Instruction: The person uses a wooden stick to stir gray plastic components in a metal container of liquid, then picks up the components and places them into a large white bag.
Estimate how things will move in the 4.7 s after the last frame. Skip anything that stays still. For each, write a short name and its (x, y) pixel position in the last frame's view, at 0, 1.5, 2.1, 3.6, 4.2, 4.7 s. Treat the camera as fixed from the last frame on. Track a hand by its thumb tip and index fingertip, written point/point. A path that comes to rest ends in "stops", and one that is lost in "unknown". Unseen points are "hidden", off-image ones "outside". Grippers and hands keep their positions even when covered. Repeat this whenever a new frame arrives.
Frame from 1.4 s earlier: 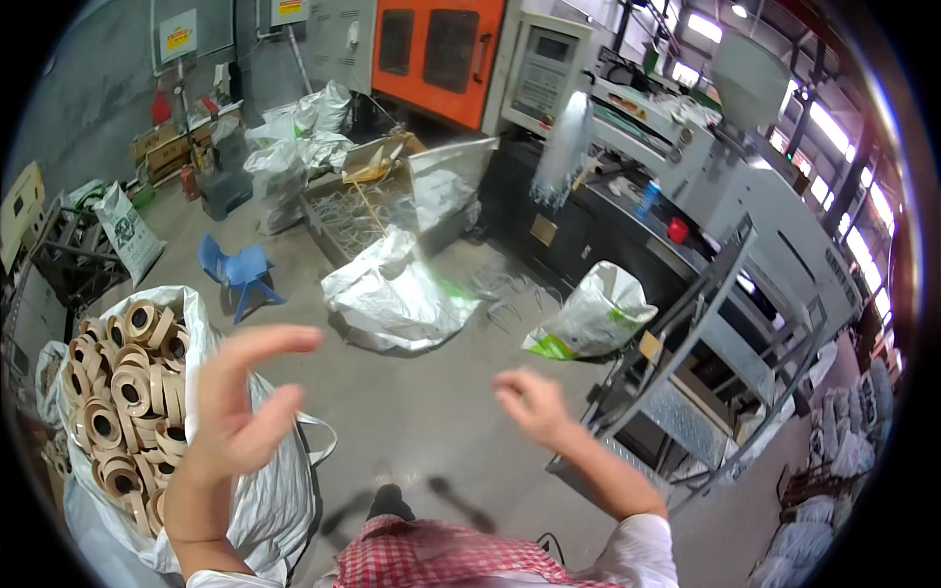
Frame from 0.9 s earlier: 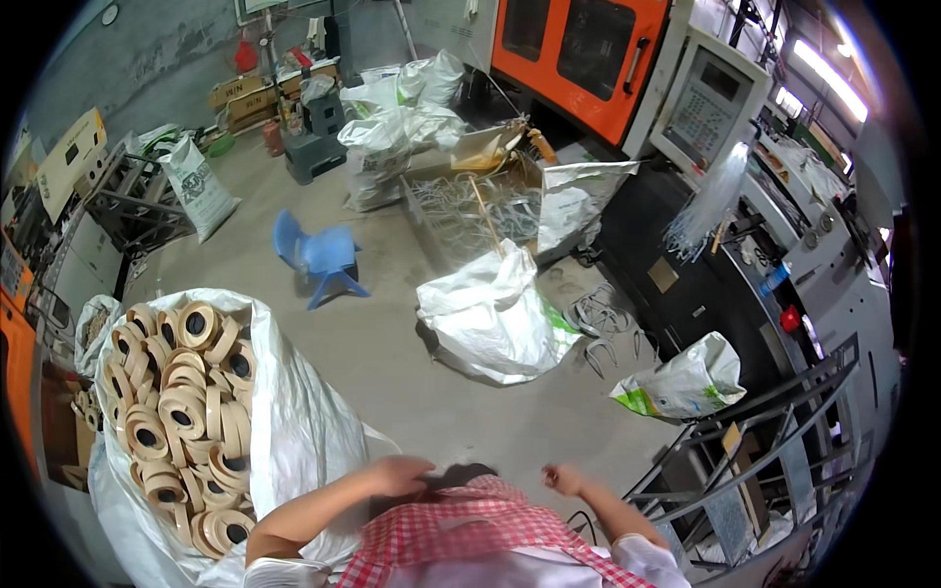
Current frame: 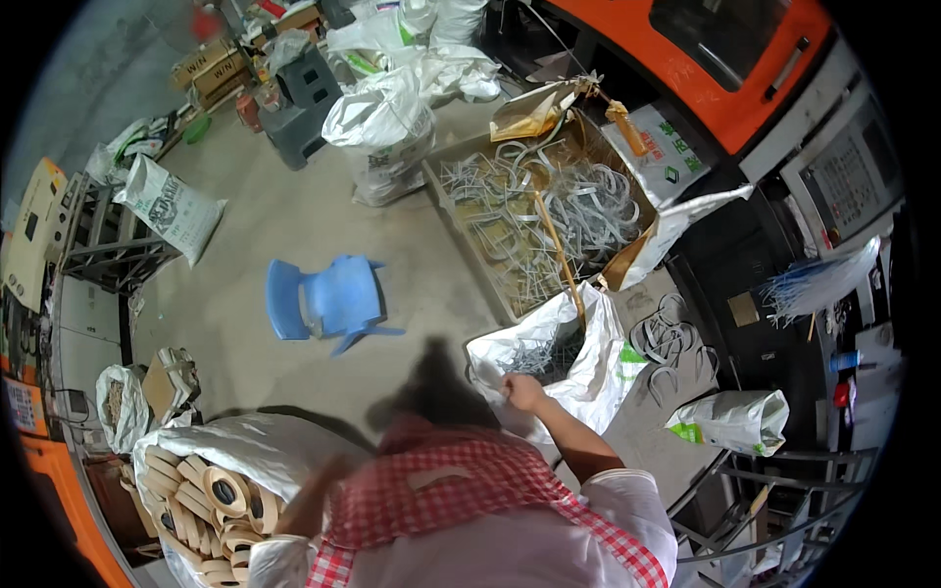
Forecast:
long wooden stick: (559, 253) (559, 284) (434, 273) (507, 224) (568, 185) (551, 193)
left hand: (353, 460)/(351, 457) (392, 151)/(394, 152) (432, 159)/(437, 161) (439, 132)/(440, 137) (402, 135)/(404, 135) (410, 139)/(413, 140)
right hand: (501, 387)/(504, 381) (549, 303)/(542, 295) (269, 292)/(268, 305) (455, 309)/(480, 305) (541, 248)/(551, 250) (529, 254)/(531, 260)

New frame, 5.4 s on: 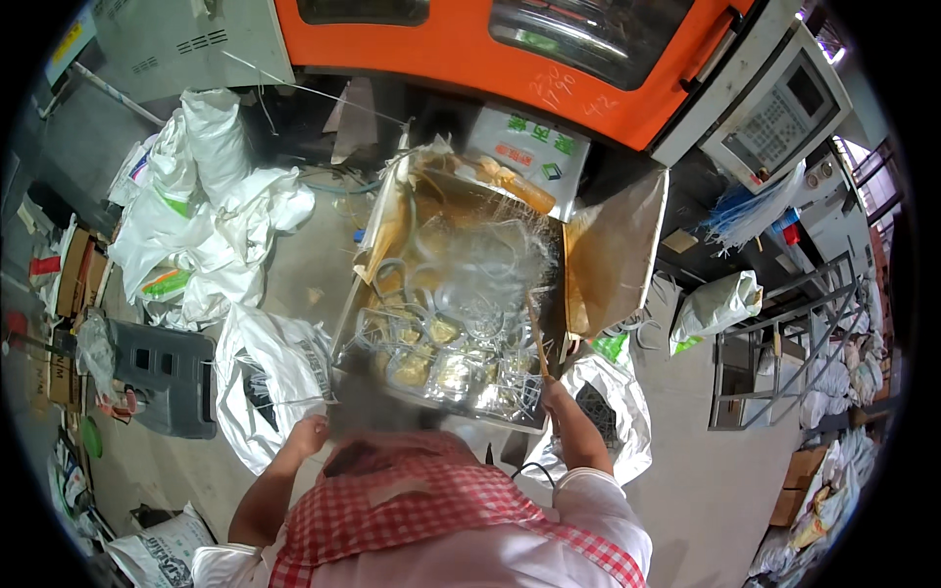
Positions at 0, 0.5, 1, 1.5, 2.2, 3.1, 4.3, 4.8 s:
long wooden stick: (538, 335) (520, 410) (524, 444) (539, 360) (489, 366) (439, 363) (529, 524) (550, 471)
left hand: (327, 432)/(323, 421) (353, 413)/(348, 405) (351, 424)/(346, 420) (351, 425)/(346, 422) (338, 451)/(334, 452) (297, 445)/(298, 441) (281, 447)/(283, 439) (276, 460)/(273, 451)
right hand: (542, 384)/(541, 385) (537, 446)/(536, 452) (566, 515)/(563, 507) (566, 458)/(571, 441) (529, 423)/(530, 416) (493, 482)/(503, 476) (487, 567)/(484, 572) (528, 508)/(542, 497)

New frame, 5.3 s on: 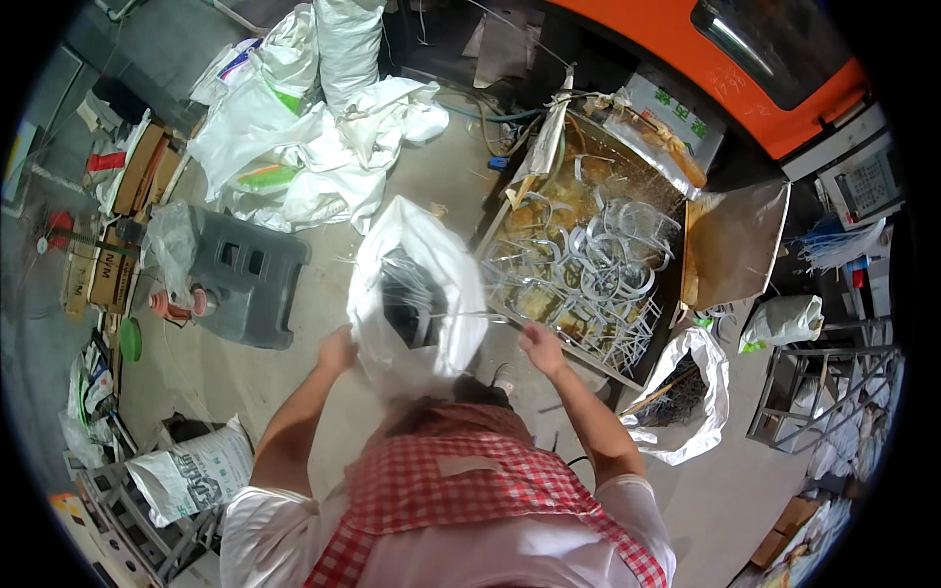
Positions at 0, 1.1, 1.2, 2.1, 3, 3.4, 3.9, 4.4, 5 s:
white woven sack with black print: (416, 298) (384, 247) (378, 235) (430, 246) (388, 269) (353, 243) stops
left hand: (357, 344)/(350, 327) (313, 240)/(330, 232) (307, 228)/(324, 220) (366, 235)/(359, 235) (263, 469)/(268, 469) (194, 447)/(198, 447) (155, 422)/(158, 421) (129, 351)/(130, 345) (115, 292)/(117, 287)
right hand: (520, 339)/(528, 326) (425, 256)/(427, 256) (424, 236)/(428, 238) (494, 233)/(498, 236) (378, 305)/(392, 295) (261, 316)/(267, 311) (202, 323)/(209, 322) (219, 367)/(224, 368) (191, 397)/(188, 401)

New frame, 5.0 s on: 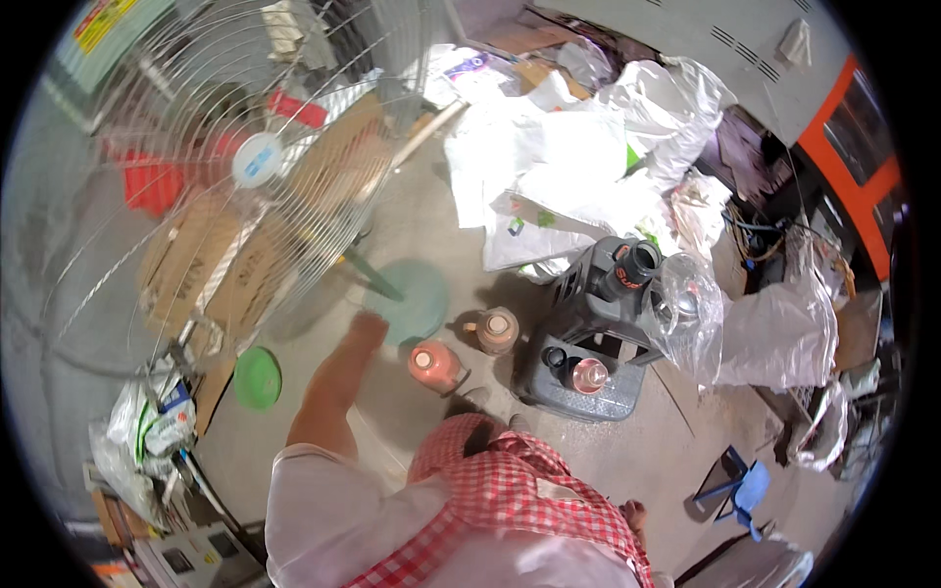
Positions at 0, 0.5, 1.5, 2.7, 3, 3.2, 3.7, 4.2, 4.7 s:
left hand: (374, 341)/(375, 332) (364, 288)/(364, 276) (334, 257)/(330, 257) (340, 259)/(338, 258) (341, 256)/(336, 260) (335, 256)/(330, 260) (325, 265)/(324, 266) stops
right hand: (630, 500)/(623, 507) (545, 559)/(546, 560) (530, 565)/(524, 565) (528, 560)/(525, 561) (528, 559)/(525, 561) (530, 558)/(527, 561) (530, 554)/(527, 557) (539, 550)/(537, 553) (540, 546)/(538, 548)

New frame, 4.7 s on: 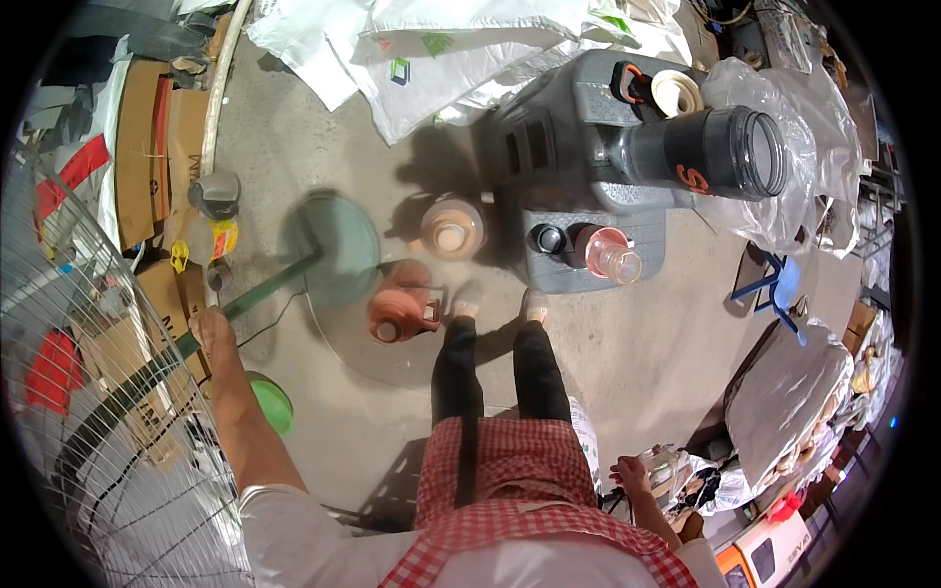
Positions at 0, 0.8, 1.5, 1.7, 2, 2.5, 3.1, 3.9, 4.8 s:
left hand: (215, 318)/(217, 318) (391, 320)/(386, 301) (497, 365)/(493, 355) (578, 371)/(575, 351) (656, 342)/(655, 323) (771, 313)/(771, 299) (634, 361)/(625, 363) (514, 410)/(501, 408) (325, 381)/(319, 376)
right hand: (620, 462)/(618, 459) (619, 452)/(616, 447) (664, 429)/(660, 427) (664, 438)/(661, 437) (656, 443)/(653, 442) (741, 385)/(737, 386) (764, 285)/(759, 287) (745, 310)/(743, 315) (701, 370)/(698, 365)

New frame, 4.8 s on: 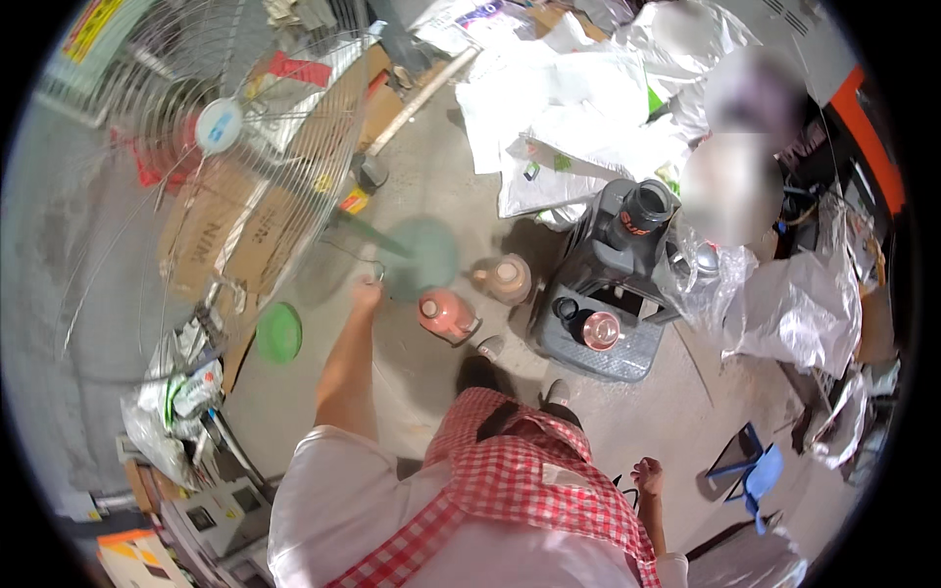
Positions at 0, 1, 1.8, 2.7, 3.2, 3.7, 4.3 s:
left hand: (381, 284)/(377, 283) (316, 212)/(319, 216) (330, 217)/(333, 222) (383, 227)/(375, 230) (505, 322)/(508, 317) (622, 389)/(621, 382) (747, 416)/(745, 412)
right hand: (642, 462)/(642, 460) (570, 488)/(572, 487) (566, 486)/(566, 487) (553, 479)/(555, 479) (566, 496)/(564, 494) (613, 534)/(610, 534) (709, 517)/(705, 518)

